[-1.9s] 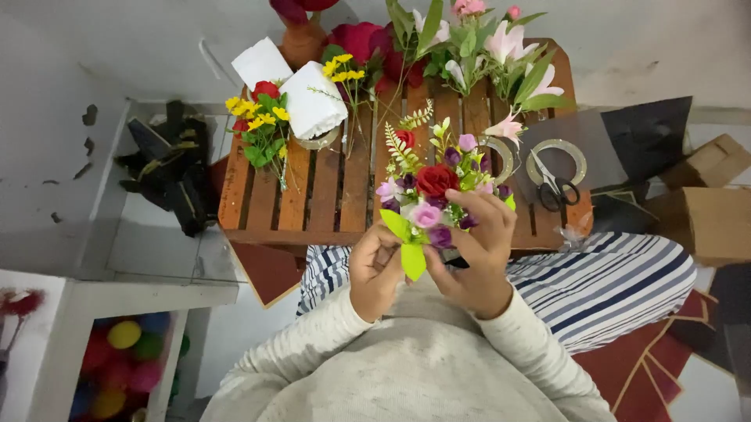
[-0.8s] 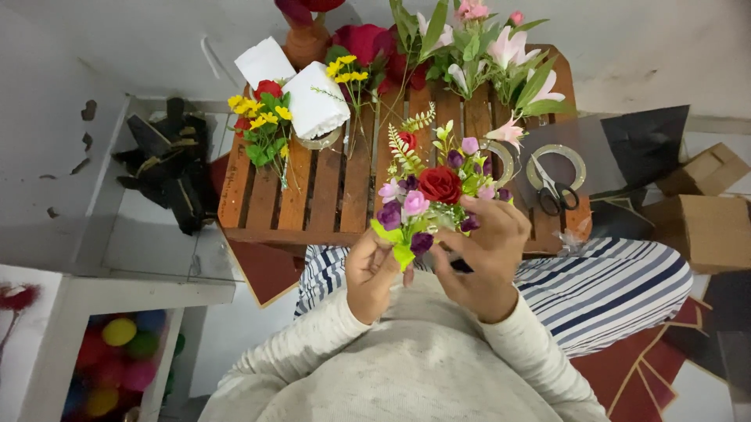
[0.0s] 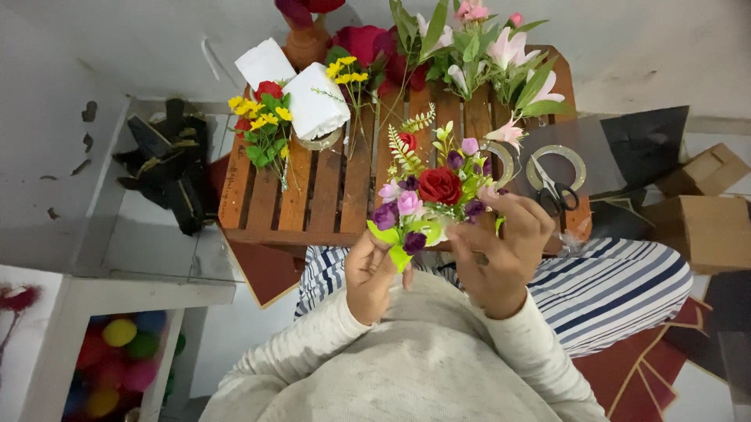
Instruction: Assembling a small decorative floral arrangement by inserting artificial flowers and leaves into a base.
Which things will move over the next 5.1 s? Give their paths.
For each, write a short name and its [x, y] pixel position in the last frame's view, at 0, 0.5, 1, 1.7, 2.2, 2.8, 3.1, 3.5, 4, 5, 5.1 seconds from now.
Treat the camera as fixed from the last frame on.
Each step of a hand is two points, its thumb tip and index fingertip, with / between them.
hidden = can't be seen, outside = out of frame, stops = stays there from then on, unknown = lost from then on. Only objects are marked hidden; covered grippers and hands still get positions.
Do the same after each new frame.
left hand: [393, 250]/[402, 243] [404, 256]/[407, 223] [400, 250]/[402, 220] [394, 247]/[398, 222] [402, 243]/[404, 222] [393, 242]/[395, 217] [398, 243]/[399, 217] [400, 245]/[405, 224] [401, 246]/[408, 231] stops
right hand: [447, 231]/[445, 225] [430, 258]/[421, 258] [422, 257]/[419, 254] [403, 244]/[427, 242] [407, 243]/[417, 250] [408, 245]/[413, 244] [418, 248]/[426, 232] [410, 250]/[421, 236] [451, 267]/[457, 261] [476, 257]/[459, 247] [468, 256]/[461, 246]

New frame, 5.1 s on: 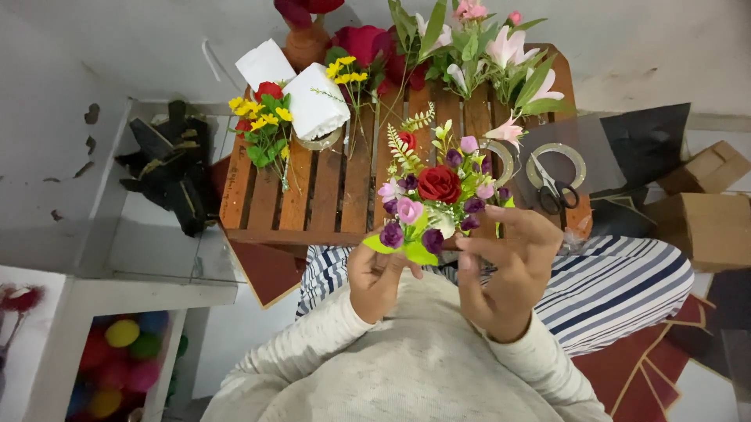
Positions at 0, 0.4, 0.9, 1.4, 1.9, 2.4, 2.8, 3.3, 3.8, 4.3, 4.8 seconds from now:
pink and purple flower sprig with lime-green leaves: [407, 233] [415, 236] [420, 239] [422, 245] [420, 246] [423, 253] [423, 235] [422, 238] [420, 239] [418, 237] [422, 249]
left hand: [402, 248]/[409, 232] [404, 248]/[415, 237] [407, 250]/[417, 249] [403, 255]/[412, 255] [407, 253]/[414, 261] [406, 259]/[413, 265] [409, 249]/[415, 259] [411, 245]/[416, 257] [411, 247]/[415, 256] [408, 246]/[414, 256] [410, 254]/[416, 263]
right hand: [464, 253]/[458, 244] [441, 257]/[447, 252] [441, 245]/[456, 248] [443, 248]/[462, 246] [441, 242]/[457, 244] [440, 246]/[454, 240] [437, 247]/[452, 249] [438, 255]/[443, 260] [448, 250]/[451, 248] [445, 244]/[455, 248] [439, 256]/[455, 252]

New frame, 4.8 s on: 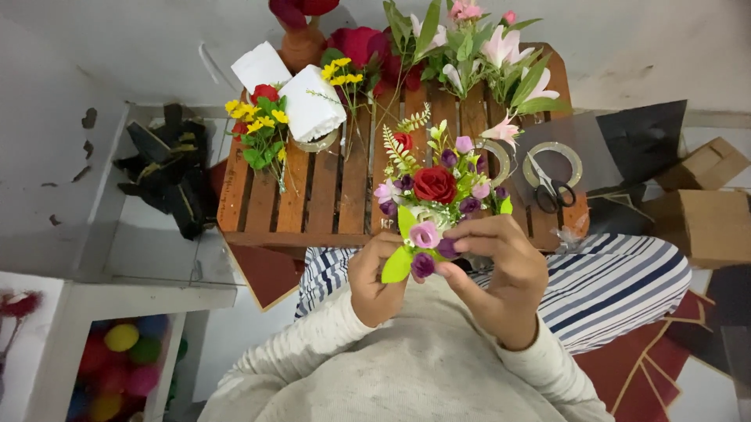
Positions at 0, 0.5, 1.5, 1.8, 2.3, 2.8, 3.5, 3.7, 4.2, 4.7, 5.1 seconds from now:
left hand: [409, 253]/[414, 263] [407, 258]/[412, 256] [404, 256]/[413, 259] [406, 262]/[415, 260] [406, 253]/[412, 258] [404, 252]/[411, 254] [407, 260]/[417, 265] [406, 251]/[416, 261] [406, 249]/[416, 262] [407, 247]/[415, 252] [403, 245]/[408, 248]
right hand: [437, 256]/[453, 251] [438, 246]/[456, 256] [449, 246]/[464, 258] [449, 241]/[471, 260] [464, 236]/[477, 246] [450, 251]/[443, 241] [458, 241]/[462, 252] [455, 256]/[468, 259] [431, 261]/[443, 255] [441, 249]/[448, 254] [436, 260]/[447, 251]

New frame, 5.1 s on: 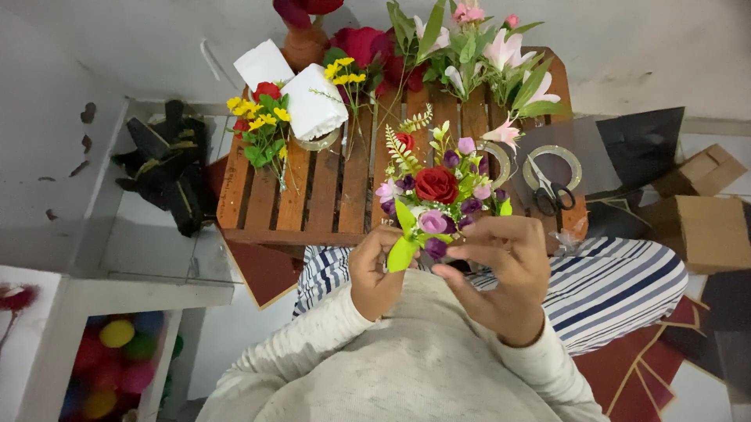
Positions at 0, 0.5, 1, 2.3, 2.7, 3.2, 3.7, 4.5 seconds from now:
pink and purple flower sprig with lime-green leaves: [422, 237] [428, 243] [431, 246] [425, 246] [428, 245] [428, 248] [428, 254] [430, 259]
left hand: [406, 244]/[410, 247] [407, 245]/[411, 247] [409, 244]/[418, 247] [407, 247]/[412, 251] [407, 247]/[412, 251] [409, 247]/[411, 251] [412, 254]/[414, 257] [412, 263]/[419, 256]
right hand: [438, 259]/[450, 250] [448, 256]/[451, 245] [443, 243]/[450, 244] [442, 262]/[440, 242] [438, 247]/[444, 250] [438, 258]/[450, 257] [467, 260]/[441, 251] [441, 251]/[445, 253]

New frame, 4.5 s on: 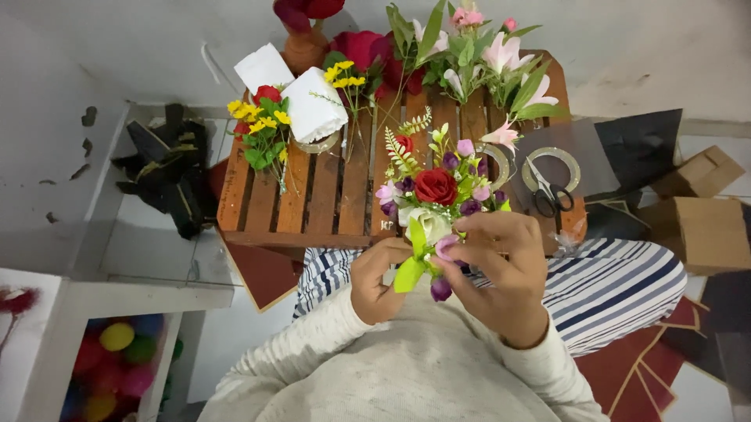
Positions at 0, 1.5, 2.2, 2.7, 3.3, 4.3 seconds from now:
pink and purple flower sprig with lime-green leaves: [429, 259] [427, 258] [410, 244] [410, 246] [413, 247] [408, 238]
left hand: [412, 263]/[419, 256] [413, 259]/[417, 259] [401, 243]/[401, 255] [408, 251]/[401, 259] [403, 248]/[405, 256] [396, 239]/[400, 255]
right hand: [441, 251]/[445, 253] [448, 249]/[437, 244] [472, 235]/[461, 232] [438, 250]/[432, 237] [439, 251]/[434, 243] [434, 251]/[422, 243]

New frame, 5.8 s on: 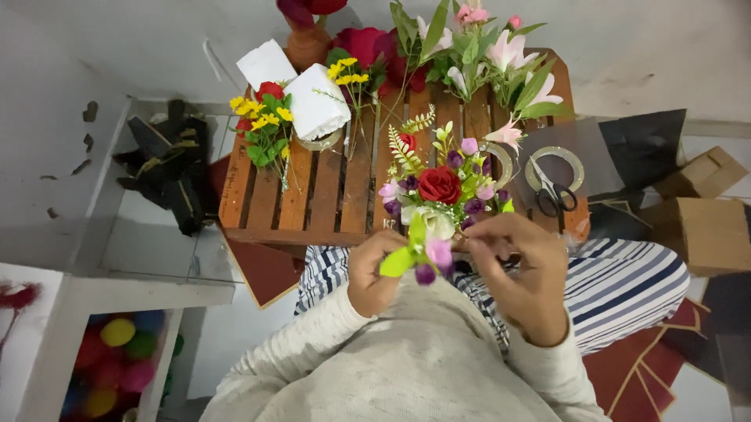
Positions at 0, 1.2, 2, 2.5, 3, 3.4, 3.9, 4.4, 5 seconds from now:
pink and purple flower sprig with lime-green leaves: [422, 253] [432, 254] [414, 252] [406, 236] [406, 222] [412, 228] [400, 207] [408, 222] [421, 229]
left hand: [400, 250]/[413, 261] [412, 251]/[419, 260] [407, 256]/[405, 258] [402, 258]/[406, 244] [403, 248]/[406, 232] [410, 248]/[417, 233] [401, 235]/[405, 221] [404, 245]/[407, 233] [410, 241]/[411, 248]
right hand: [469, 240]/[463, 232] [453, 251]/[453, 235] [469, 232]/[458, 220] [438, 231]/[430, 246] [438, 255]/[436, 242] [434, 249]/[410, 249] [437, 255]/[425, 258] [433, 244]/[417, 247] [417, 250]/[405, 241]

